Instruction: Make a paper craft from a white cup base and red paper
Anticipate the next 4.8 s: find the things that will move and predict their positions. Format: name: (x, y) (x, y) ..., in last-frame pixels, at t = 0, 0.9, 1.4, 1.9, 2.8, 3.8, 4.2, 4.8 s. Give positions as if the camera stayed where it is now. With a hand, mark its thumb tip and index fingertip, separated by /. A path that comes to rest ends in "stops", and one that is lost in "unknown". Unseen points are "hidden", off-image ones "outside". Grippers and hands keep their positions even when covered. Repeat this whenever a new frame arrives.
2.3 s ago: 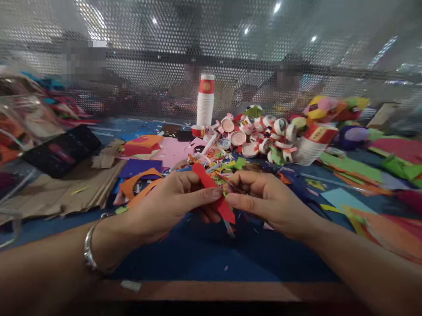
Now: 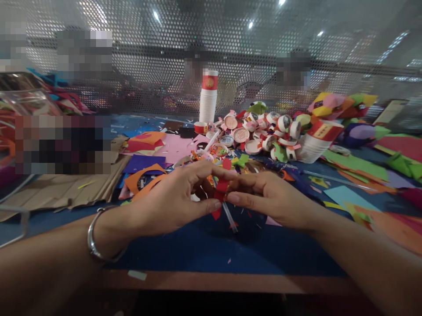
red paper strip: (220, 191) (219, 222) (214, 228) (212, 231) (216, 216) stops
dark-handled scissors: (236, 185) (256, 177) (261, 185) (257, 199) (260, 212) stops
left hand: (225, 202)/(237, 182) (220, 234)/(228, 207) (213, 231)/(216, 218) (206, 230)/(213, 221) (210, 250)/(215, 246) (208, 252)/(215, 245) (209, 253)/(216, 244) (208, 256)/(210, 253)
right hand: (224, 198)/(223, 205) (241, 183)/(252, 186) (243, 190)/(257, 191) (245, 204)/(251, 197) (284, 203)/(280, 202) (318, 201)/(322, 201) (312, 199)/(317, 195) (261, 212)/(255, 210)

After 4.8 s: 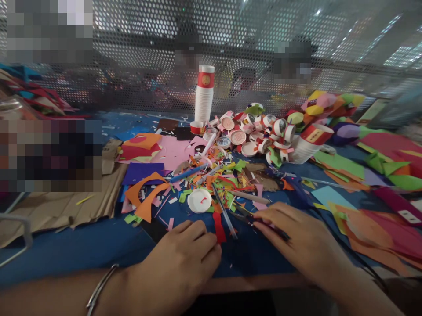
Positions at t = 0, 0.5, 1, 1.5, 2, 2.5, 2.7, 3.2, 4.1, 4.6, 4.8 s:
red paper strip: (219, 226) (219, 226) (221, 224) (220, 217) stops
clear pen with black tip: (225, 214) (221, 219) (286, 203) (277, 233) (270, 229) (263, 227) stops
left hand: (213, 263)/(215, 261) (214, 262)/(219, 256) (220, 262)/(227, 250) (223, 264)/(235, 237) (223, 256)/(235, 239) (223, 258)/(237, 242) (224, 259)/(237, 241) (222, 259)/(237, 244) (225, 256)/(237, 244) stops
right hand: (260, 220)/(254, 218) (224, 206)/(217, 204) (252, 203)/(250, 200) (244, 220)/(240, 216) (239, 219)/(233, 218) (236, 217)/(232, 219) (236, 218)/(230, 219) (236, 217)/(230, 221) (237, 216)/(232, 219) stops

